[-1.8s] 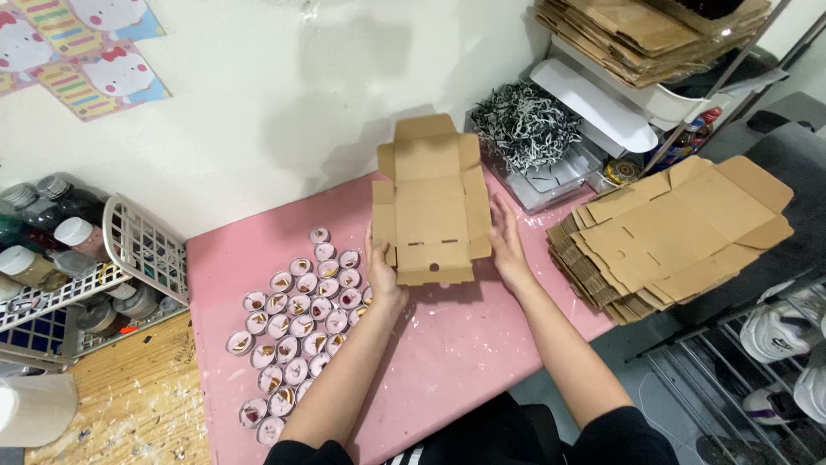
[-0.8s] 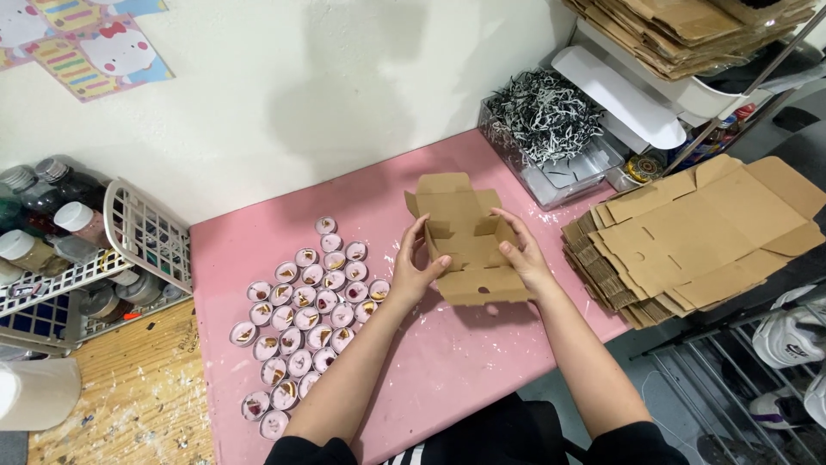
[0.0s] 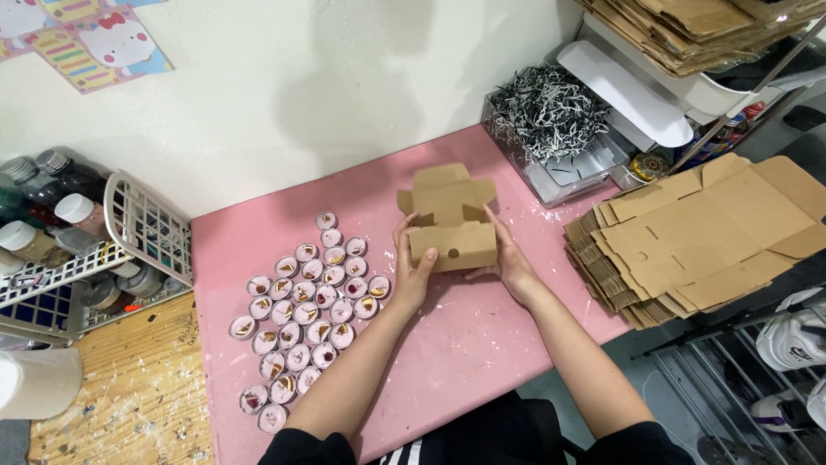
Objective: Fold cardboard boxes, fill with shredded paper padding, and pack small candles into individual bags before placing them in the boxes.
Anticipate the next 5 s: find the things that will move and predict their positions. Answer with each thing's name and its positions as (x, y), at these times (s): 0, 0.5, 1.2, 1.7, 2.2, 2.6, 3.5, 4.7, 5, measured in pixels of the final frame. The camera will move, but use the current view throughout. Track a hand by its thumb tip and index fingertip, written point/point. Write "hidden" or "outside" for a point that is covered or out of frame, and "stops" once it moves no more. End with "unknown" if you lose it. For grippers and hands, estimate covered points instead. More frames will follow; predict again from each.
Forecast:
brown cardboard box: (452, 226) (459, 215) (466, 225) (460, 228) (457, 216) (457, 217) (468, 235) stops
bunch of black and white shredded paper: hidden hidden hidden hidden hidden hidden hidden (535, 121) (503, 97)
left hand: (438, 249)/(427, 226) (439, 245)/(411, 223) (442, 253)/(432, 225) (439, 256)/(430, 233) (424, 241)/(414, 217) (423, 239)/(417, 220) (443, 235)/(417, 206) (540, 120)/(540, 110) (492, 97)/(495, 86)
right hand: (513, 245)/(489, 205) (482, 255)/(500, 200) (478, 243)/(485, 225) (474, 250)/(481, 229) (494, 235)/(497, 207) (489, 237)/(492, 216) (513, 225)/(531, 196) (568, 144)/(570, 134) (583, 134)/(578, 128)

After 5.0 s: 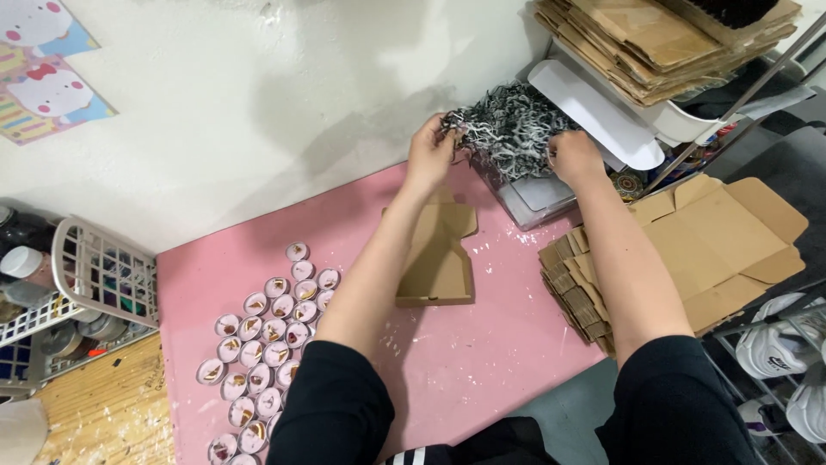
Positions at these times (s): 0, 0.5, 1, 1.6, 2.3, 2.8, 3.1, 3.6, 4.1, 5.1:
brown cardboard box: (436, 261) (436, 261) (436, 261) (436, 261) (421, 258) (422, 263) (424, 260) (422, 261) (419, 262) (411, 270)
bunch of black and white shredded paper: (467, 129) (424, 205) (428, 254) (420, 291) (416, 284) (424, 287) (424, 284) stops
left hand: (456, 129)/(459, 118) (424, 191)/(426, 185) (422, 238)/(423, 222) (403, 281)/(412, 273) (451, 309)/(441, 293) (453, 310)/(435, 279) (460, 306)/(442, 284) (459, 302)/(439, 269) stops
right hand: (553, 158)/(549, 153) (490, 179)/(498, 154) (447, 256)/(440, 247) (456, 274)/(438, 266) (433, 242)/(434, 228) (466, 246)/(457, 234) (534, 197)/(531, 190) (525, 196)/(531, 168) (530, 170)/(528, 158) (526, 203)/(538, 191)

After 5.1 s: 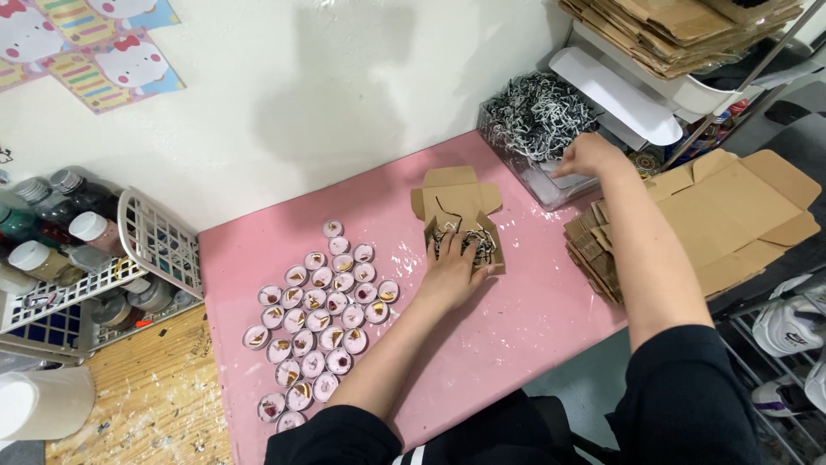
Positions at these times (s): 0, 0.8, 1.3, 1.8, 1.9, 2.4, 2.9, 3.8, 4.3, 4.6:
brown cardboard box: (461, 225) (473, 239) (464, 240) stops
bunch of black and white shredded paper: (465, 242) (487, 266) (465, 288) stops
small clear plastic bag: (555, 169) (571, 171) (462, 235) (451, 224) (452, 236) (462, 276) (447, 288) (448, 257) (430, 248) (420, 252)
left hand: (492, 268)/(473, 239) (483, 259)/(470, 243) (450, 231)/(446, 225) (437, 232)/(430, 231) (440, 229)/(430, 206) (445, 251)/(434, 242) (442, 247)/(436, 244) (431, 245)/(432, 247) (403, 227)/(396, 229) (398, 231)/(397, 233)
right hand: (555, 179)/(566, 168) (565, 150)/(579, 159) (460, 213)/(458, 217) (468, 222)/(467, 220) (466, 226)/(467, 224) (456, 243)/(452, 223) (459, 245)/(453, 241) (461, 253)/(452, 237) (456, 266)/(452, 263) (449, 270)/(445, 264)

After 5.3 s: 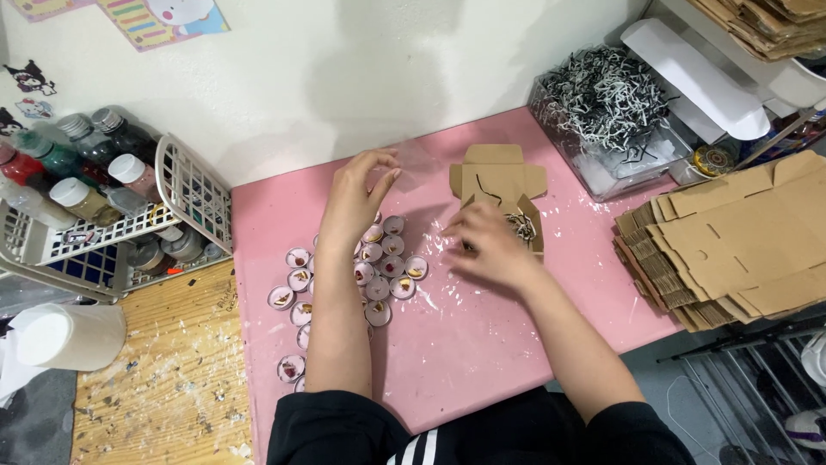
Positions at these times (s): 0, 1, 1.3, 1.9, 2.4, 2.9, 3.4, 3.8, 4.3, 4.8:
small clear plastic bag: (410, 165) (430, 225) (465, 257) (458, 283) (460, 278) (464, 272) (477, 259) (487, 228) (519, 213) (503, 218)
small pink tealight candle: (417, 269) (470, 198) (461, 189) (479, 234) (479, 243) (483, 243) (477, 264) (489, 230) (538, 212) (519, 215)
left hand: (398, 171)/(394, 164) (426, 199)/(420, 192) (458, 242)/(457, 231) (467, 246)/(466, 240) (471, 237)/(469, 233) (475, 233)/(473, 228) (483, 231)/(480, 222) (485, 202)/(480, 193) (489, 215)/(482, 194) (464, 210)/(442, 190)
right hand: (448, 257)/(450, 236) (472, 219)/(477, 176) (469, 198)/(458, 150) (497, 243)/(468, 204) (502, 239)/(473, 210) (500, 242)/(479, 201) (504, 231)/(494, 196) (503, 247)/(495, 230) (551, 203)/(555, 192) (530, 208)/(545, 187)

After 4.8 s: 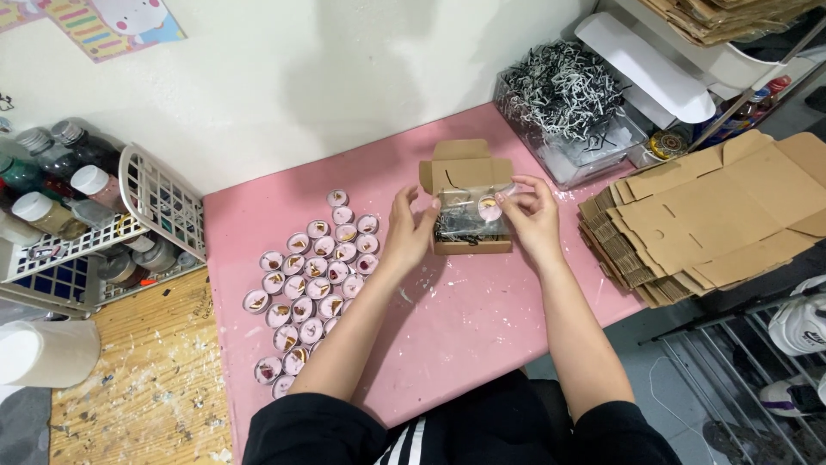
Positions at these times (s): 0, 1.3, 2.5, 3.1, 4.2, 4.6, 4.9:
brown cardboard box: (470, 211) (467, 213) (463, 216) (454, 212) stops
bunch of black and white shredded paper: (470, 226) (470, 226) (451, 221) (437, 213) hidden hidden hidden
small clear plastic bag: (475, 211) (470, 233) (459, 228) (453, 223) hidden hidden hidden
small pink tealight candle: (489, 207) (480, 231) (467, 225) (460, 221) hidden hidden hidden
left hand: (436, 205)/(415, 187) (467, 266)/(432, 208) (460, 254)/(416, 203) (455, 252)/(410, 207) (437, 228)/(418, 204) stops
right hand: (500, 199)/(514, 177) (510, 203)/(498, 206) (484, 236)/(490, 191) (472, 235)/(493, 180) (473, 226)/(473, 204) (474, 221)/(472, 210) (475, 223)/(480, 189)

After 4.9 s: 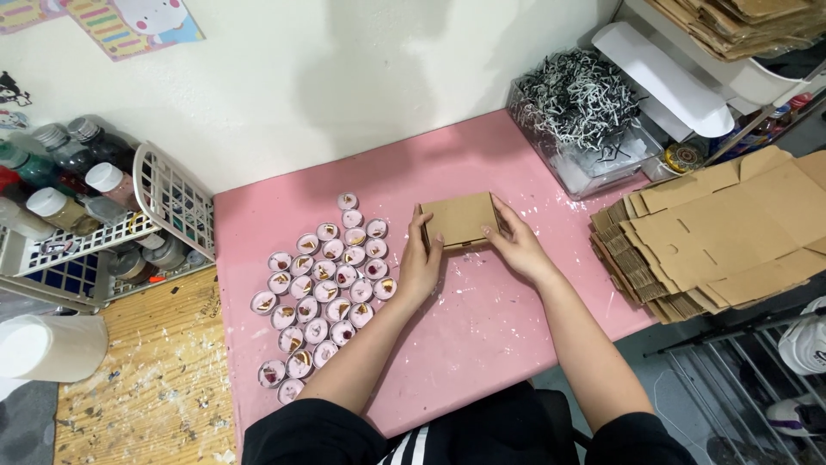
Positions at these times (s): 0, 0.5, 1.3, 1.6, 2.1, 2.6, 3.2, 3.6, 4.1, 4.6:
brown cardboard box: (460, 220) (456, 220) (480, 127) (489, 113) (494, 111) (486, 116) stops
brown cardboard box blank: (732, 218) (732, 218) (732, 218) (732, 218) (732, 218) (757, 215) (738, 215) (602, 178) (476, 215) (451, 220)
left hand: (439, 235)/(428, 214) (451, 256)/(449, 226) (471, 168)/(471, 144) (474, 154)/(477, 123) (488, 159)/(485, 118) (609, 249)/(620, 221) (622, 269)/(624, 235) (542, 198)/(574, 207) (460, 243)/(426, 194) (405, 209)/(395, 205)
right hand: (482, 230)/(488, 196) (491, 218)/(488, 211) (488, 160)/(490, 136) (488, 147)/(497, 116) (495, 158)/(501, 124) (638, 219)/(656, 206) (660, 219)/(661, 223) (581, 244)/(581, 239) (471, 271)/(464, 260) (525, 222)/(523, 189)

